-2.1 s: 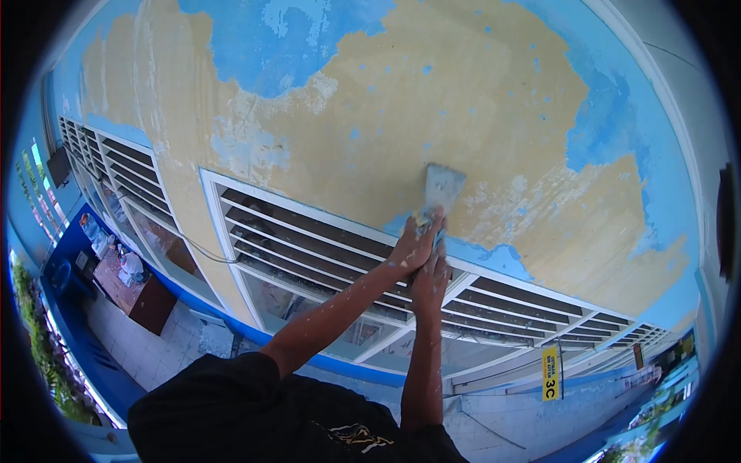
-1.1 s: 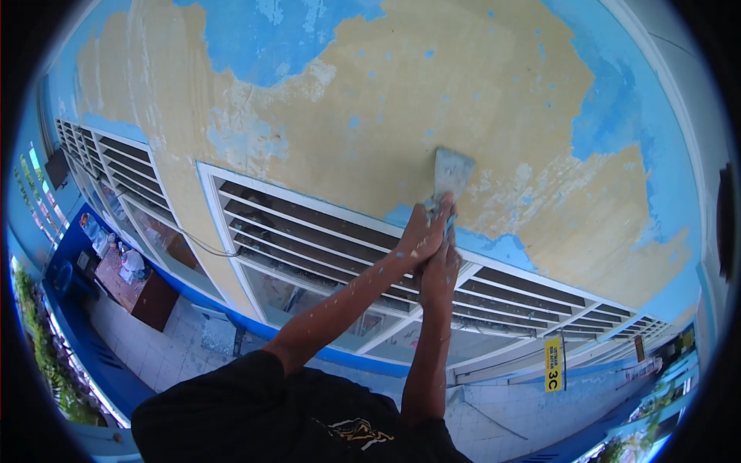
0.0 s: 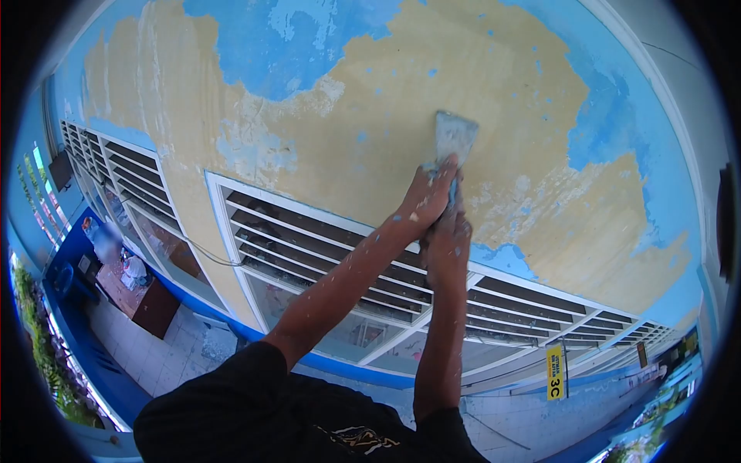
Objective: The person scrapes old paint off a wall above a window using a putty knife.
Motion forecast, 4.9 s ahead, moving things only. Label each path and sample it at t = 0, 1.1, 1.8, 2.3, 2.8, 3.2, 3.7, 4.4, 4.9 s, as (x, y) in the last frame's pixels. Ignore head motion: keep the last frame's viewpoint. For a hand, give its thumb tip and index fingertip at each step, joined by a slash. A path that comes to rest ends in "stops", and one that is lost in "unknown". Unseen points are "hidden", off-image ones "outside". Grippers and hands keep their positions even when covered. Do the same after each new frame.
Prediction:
metal putty knife: (452, 156) (444, 101) (379, 148) (390, 54) (395, 65) (474, 263) (519, 276) (463, 274) (461, 271)
left hand: (452, 160)/(454, 179) (446, 105)/(452, 133) (380, 147)/(388, 168) (391, 56)/(403, 81) (394, 69)/(407, 96) (362, 237)/(357, 245) (432, 192)/(462, 156) (436, 277)/(438, 270) (447, 270)/(455, 273)
right hand: (449, 199)/(448, 182) (441, 151)/(423, 168) (376, 194)/(380, 181) (387, 102)/(377, 120) (393, 115)/(381, 138) (466, 294)/(471, 284) (529, 305)/(535, 295) (444, 297)/(442, 300) (446, 288)/(443, 283)

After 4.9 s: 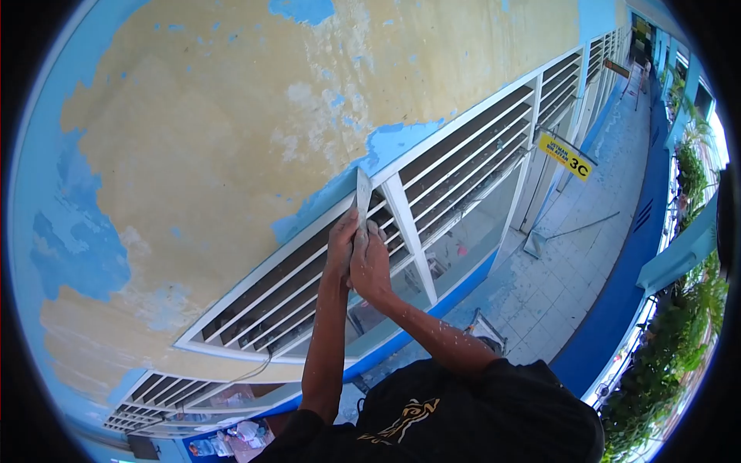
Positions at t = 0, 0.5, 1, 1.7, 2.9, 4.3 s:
metal putty knife: (362, 203) (343, 212) (350, 199) (346, 205) (357, 191) (374, 175)
left hand: (351, 216)/(364, 207) (330, 227)/(346, 222) (332, 215)/(346, 212) (329, 218)/(344, 217) (334, 208)/(346, 208) (211, 189)/(170, 169)
right hand: (361, 233)/(362, 226) (335, 248)/(347, 235) (336, 241)/(351, 225) (334, 240)/(348, 228) (341, 228)/(351, 217) (384, 180)/(389, 173)

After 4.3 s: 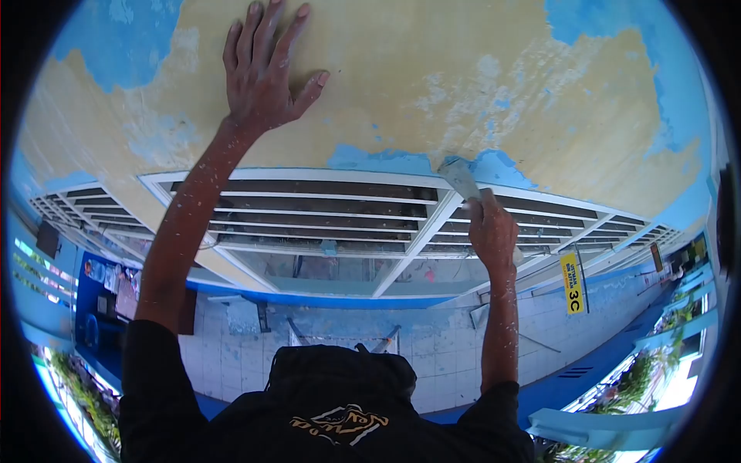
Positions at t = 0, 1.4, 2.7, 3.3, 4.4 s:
metal putty knife: (465, 185) (426, 171) (385, 171) (362, 163) (386, 158)
right hand: (472, 198)/(478, 195) (428, 175)/(453, 190) (391, 176)/(415, 188) (365, 169)/(390, 181) (372, 162)/(398, 180)

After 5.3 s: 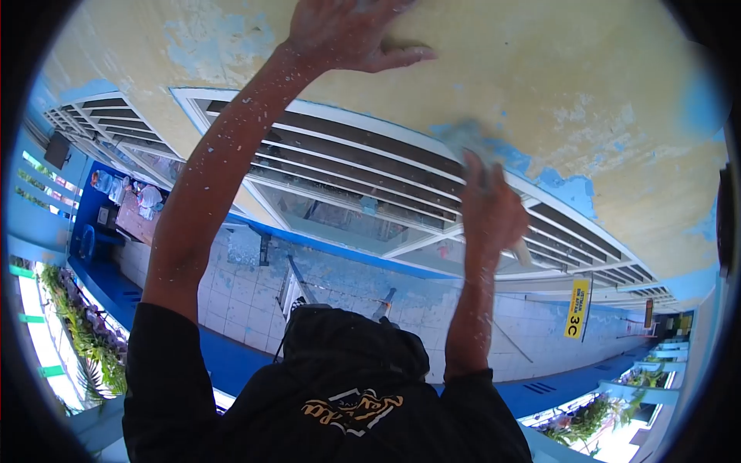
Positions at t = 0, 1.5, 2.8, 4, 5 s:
metal putty knife: (475, 148) (486, 299) (550, 224) (556, 199) (547, 191)
left hand: (442, 52)/outside (474, 164)/(493, 127) outside outside outside
right hand: (464, 150)/(480, 176) (486, 298)/(477, 308) (546, 228)/(550, 239) (552, 199)/(562, 215) (544, 192)/(551, 208)

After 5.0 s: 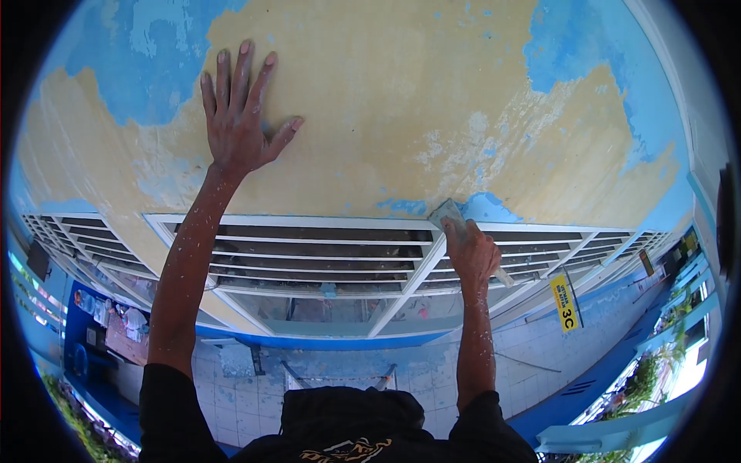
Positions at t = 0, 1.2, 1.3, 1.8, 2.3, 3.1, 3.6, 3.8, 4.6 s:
metal putty knife: (450, 220) (448, 224) (434, 220) (425, 217) (431, 217) (430, 218) (434, 219) (445, 222) (424, 216)
right hand: (446, 222)/(462, 231) (434, 223)/(450, 231) (427, 221)/(442, 230) (419, 219)/(435, 227) (424, 219)/(440, 229) (420, 216)/(436, 229) (427, 221)/(443, 233) (436, 221)/(451, 232) (420, 218)/(437, 230)

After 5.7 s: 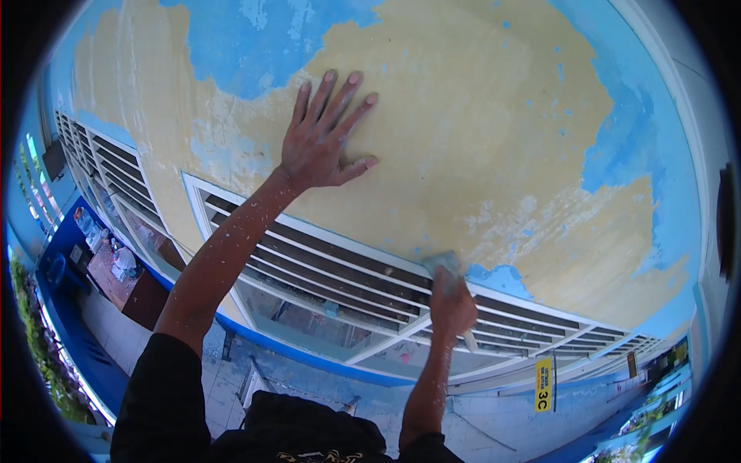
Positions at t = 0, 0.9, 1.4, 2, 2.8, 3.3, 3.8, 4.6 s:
metal putty knife: (446, 273) (423, 265) (412, 267) (356, 393) (343, 378) (346, 382) (344, 383) (338, 389)
left hand: (376, 155)/(374, 93) (373, 158)/(371, 98) (368, 170)/(361, 109) (342, 383)/(342, 379) (328, 365)/(324, 348) (333, 372)/(328, 356) stops
right hand: (437, 266)/(448, 281) (421, 262)/(433, 277) (405, 265)/(414, 279) (353, 396)/(359, 394) (342, 386)/(347, 379) (346, 390)/(355, 384) (343, 392)/(355, 387) (342, 397)/(351, 391)

